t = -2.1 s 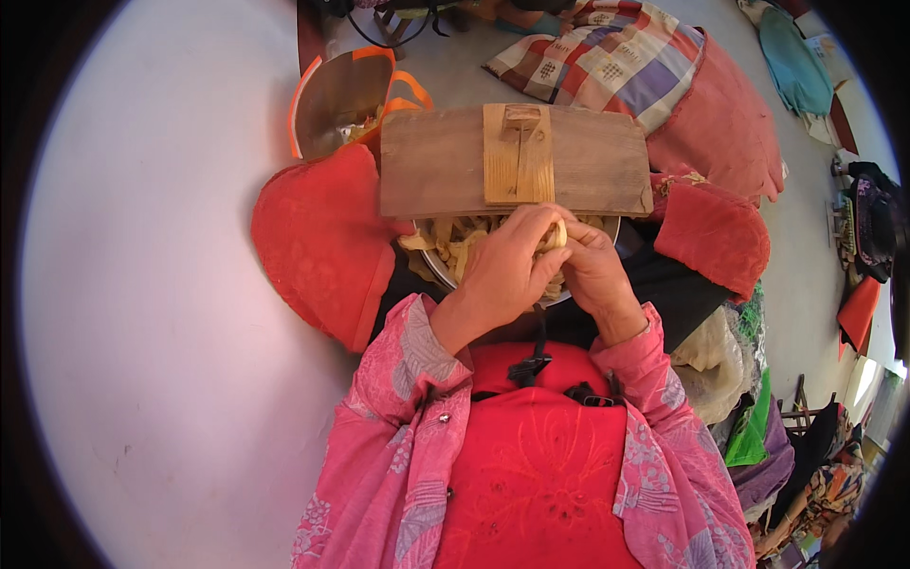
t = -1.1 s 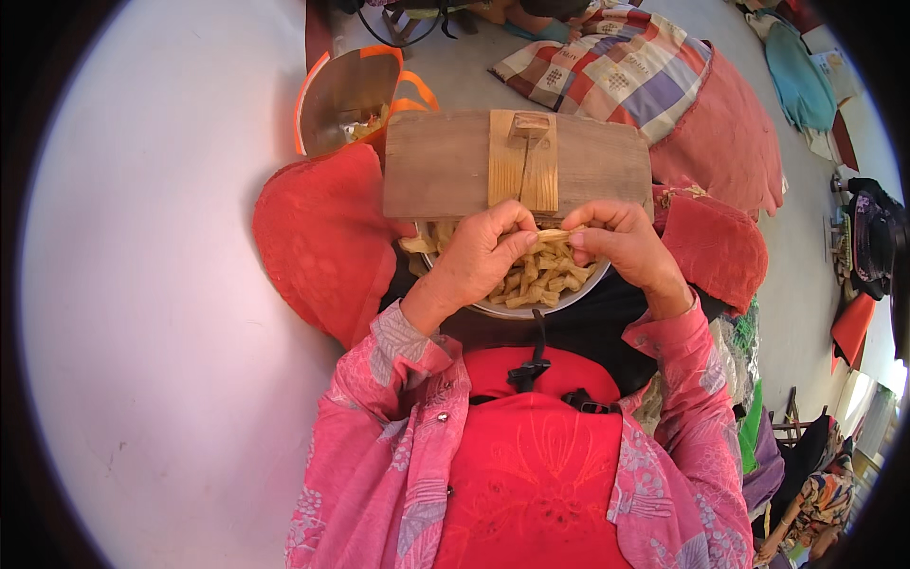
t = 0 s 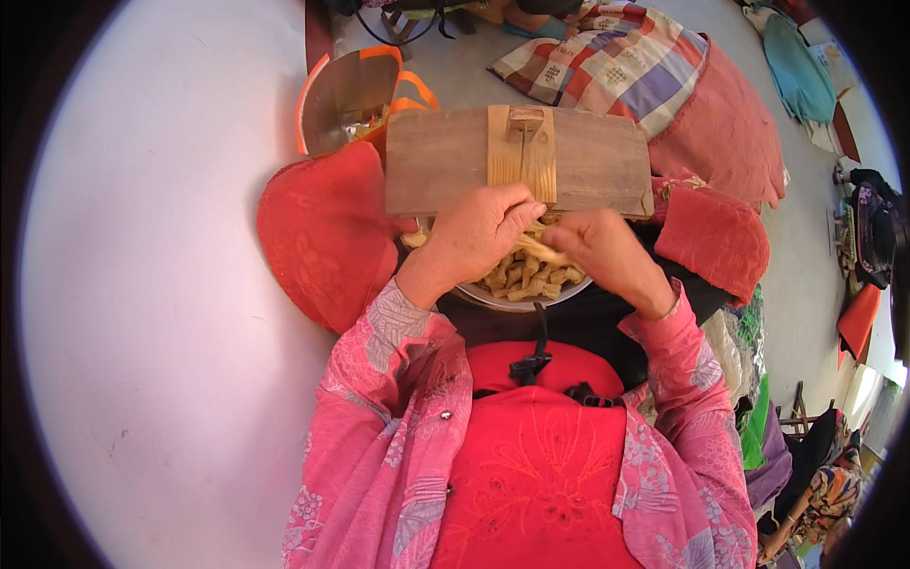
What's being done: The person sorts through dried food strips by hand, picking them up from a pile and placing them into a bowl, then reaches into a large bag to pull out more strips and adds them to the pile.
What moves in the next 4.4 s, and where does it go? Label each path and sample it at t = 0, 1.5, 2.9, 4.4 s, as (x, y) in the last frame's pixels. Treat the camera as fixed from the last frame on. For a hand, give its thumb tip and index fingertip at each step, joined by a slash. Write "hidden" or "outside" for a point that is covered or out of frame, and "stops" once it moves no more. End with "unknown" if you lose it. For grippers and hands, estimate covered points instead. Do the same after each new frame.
long pale yellow food strip: (535, 248) (556, 217) (484, 175) (550, 256)
left hand: (540, 209)/(522, 218) (553, 232)/(552, 219) (475, 169)/(470, 171) (530, 267)/(536, 249)
right hand: (552, 242)/(561, 255) (554, 237)/(549, 227) (553, 188)/(550, 181) (541, 253)/(538, 256)

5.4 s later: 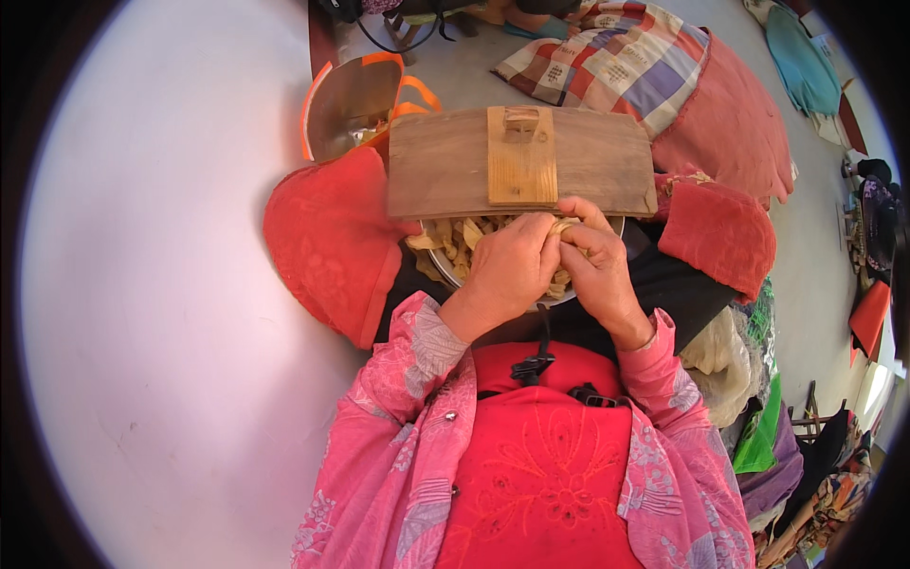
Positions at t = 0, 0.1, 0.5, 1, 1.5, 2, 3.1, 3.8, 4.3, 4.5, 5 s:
long pale yellow food strip: (562, 226) (556, 229) (551, 244) (546, 240) (517, 175) (514, 241) (554, 217) (550, 215) (535, 239) (540, 228) (550, 221)
left hand: (556, 239)/(549, 221) (552, 229)/(548, 224) (529, 260)/(533, 258) (535, 236)/(530, 241) (502, 177)/(502, 175) (523, 194)/(530, 203) (538, 235)/(543, 215) (550, 219)/(545, 200) (511, 251)/(516, 243) (521, 241)/(525, 233) (530, 228)/(529, 218)
right hand: (558, 249)/(549, 239) (560, 245)/(554, 235) (587, 220)/(579, 205) (564, 231)/(555, 226) (554, 172)/(551, 168) (535, 199)/(546, 199) (558, 212)/(552, 206) (557, 227)/(549, 215) (570, 228)/(561, 214) (593, 196)/(573, 182) (572, 229)/(586, 227)

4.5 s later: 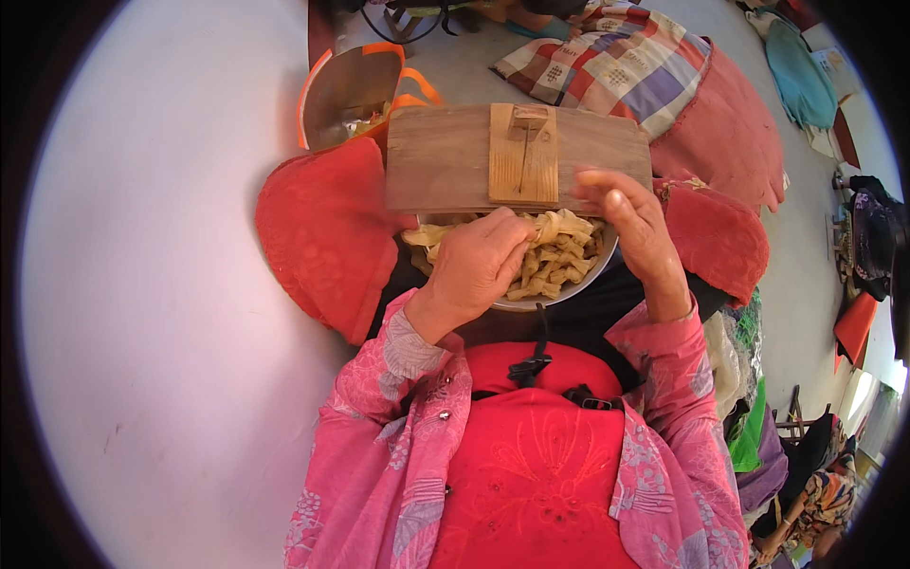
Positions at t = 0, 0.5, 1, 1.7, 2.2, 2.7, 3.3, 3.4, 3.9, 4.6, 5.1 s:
long pale yellow food strip: (540, 228) (551, 220) (554, 231) (536, 216) (518, 170) (508, 240) (592, 211) (572, 200) (559, 231) (554, 222) (548, 229)
left hand: (521, 240)/(525, 232) (530, 227)/(529, 217) (543, 243)/(540, 231) (527, 217)/(527, 223) (494, 165)/(497, 167) (525, 203)/(530, 209) (580, 236)/(591, 214) (583, 236)/(591, 206) (540, 243)/(547, 216) (547, 217)/(545, 221) (530, 241)/(528, 230)
right hand: (595, 198)/(575, 182) (572, 229)/(586, 228) (584, 227)/(570, 218) (572, 219)/(565, 204) (558, 179)/(555, 169) (532, 207)/(544, 201) (583, 215)/(562, 194) (575, 202)/(561, 171) (549, 231)/(542, 240) (559, 232)/(555, 222) (585, 197)/(568, 185)

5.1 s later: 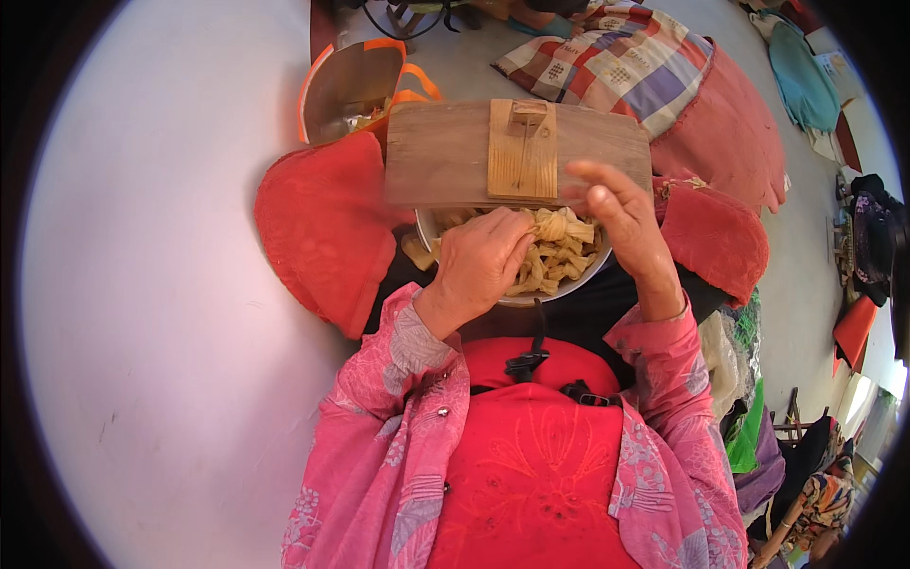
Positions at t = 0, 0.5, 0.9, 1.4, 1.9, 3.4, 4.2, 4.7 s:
long pale yellow food strip: (547, 225) (547, 230) (532, 198) (487, 163) (542, 227) (560, 239) (543, 223) (554, 256)
left hand: (529, 236)/(527, 226) (538, 231)/(532, 233) (516, 199)/(517, 201) (482, 157)/(475, 161) (543, 205)/(534, 215) (559, 248)/(571, 214) (526, 241)/(526, 231) (535, 251)/(527, 255)
right hand: (585, 193)/(568, 181) (570, 234)/(562, 226) (567, 204)/(564, 193) (563, 178)/(562, 163) (547, 203)/(561, 213) (559, 235)/(542, 237) (596, 193)/(585, 171) (584, 267)/(568, 237)

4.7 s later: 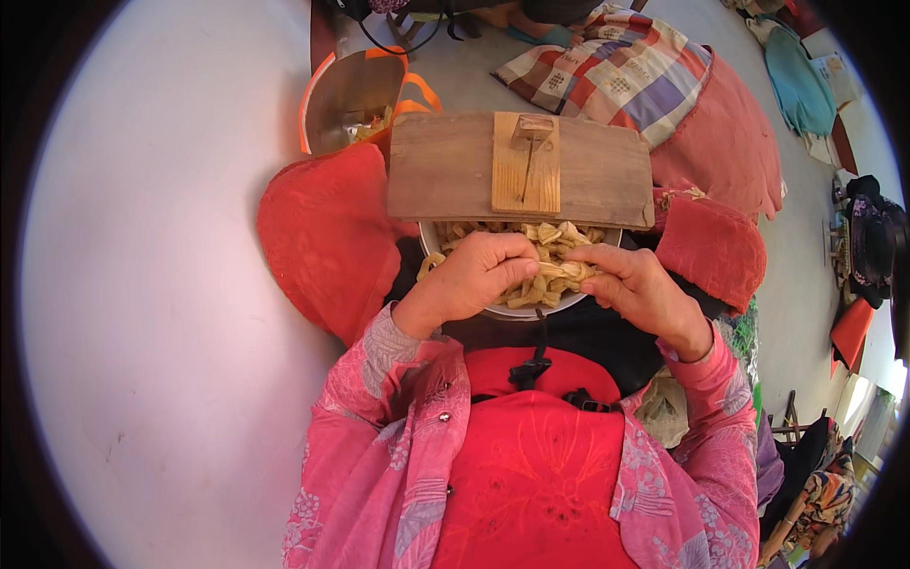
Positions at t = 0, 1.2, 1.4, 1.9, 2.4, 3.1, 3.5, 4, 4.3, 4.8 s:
long pale yellow food strip: (555, 270) (507, 192) (480, 190) (543, 241) (576, 212) (595, 266) (591, 280) (567, 263) (563, 247) (575, 251)
left hand: (536, 265)/(528, 269) (485, 174)/(482, 171) (465, 171)/(460, 169) (541, 213)/(523, 213) (577, 240)/(586, 213) (591, 285)/(582, 290) (571, 297)/(574, 276) (555, 277)/(561, 244) (566, 260)/(561, 238) (549, 258)/(566, 262)
right hand: (584, 280)/(568, 250) (549, 190)/(550, 187) (567, 197)/(568, 192) (553, 228)/(567, 239) (568, 208)/(562, 179) (595, 256)/(596, 246) (579, 275)/(566, 281) (568, 254)/(538, 254) (566, 260)/(552, 251) (598, 212)/(586, 208)

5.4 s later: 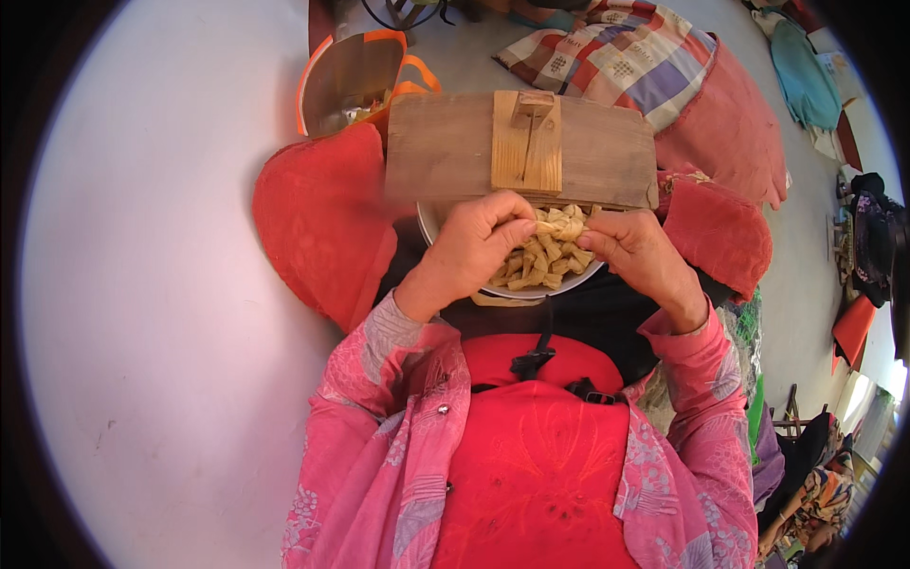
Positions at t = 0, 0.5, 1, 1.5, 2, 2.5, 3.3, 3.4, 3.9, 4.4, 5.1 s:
long pale yellow food strip: (555, 228) (542, 203) (502, 176) (498, 203) (532, 271) (564, 199) (560, 216) (560, 211) (559, 222) (561, 225) (575, 232)
left hand: (531, 225)/(527, 223) (526, 198)/(529, 202) (506, 159)/(506, 165) (509, 178)/(507, 182) (527, 196)/(520, 218) (567, 230)/(574, 214) (562, 229)/(560, 205) (554, 220)/(553, 208) (541, 238)/(547, 234) (539, 240)/(545, 222) (547, 238)/(546, 229)
right hand: (581, 239)/(593, 248) (565, 194)/(557, 195) (555, 165)/(553, 162) (554, 182)/(554, 179) (541, 271)/(532, 280) (567, 194)/(558, 168) (550, 232)/(541, 225) (556, 231)/(549, 223) (584, 200)/(570, 190) (574, 234)/(587, 233) (606, 232)/(603, 240)

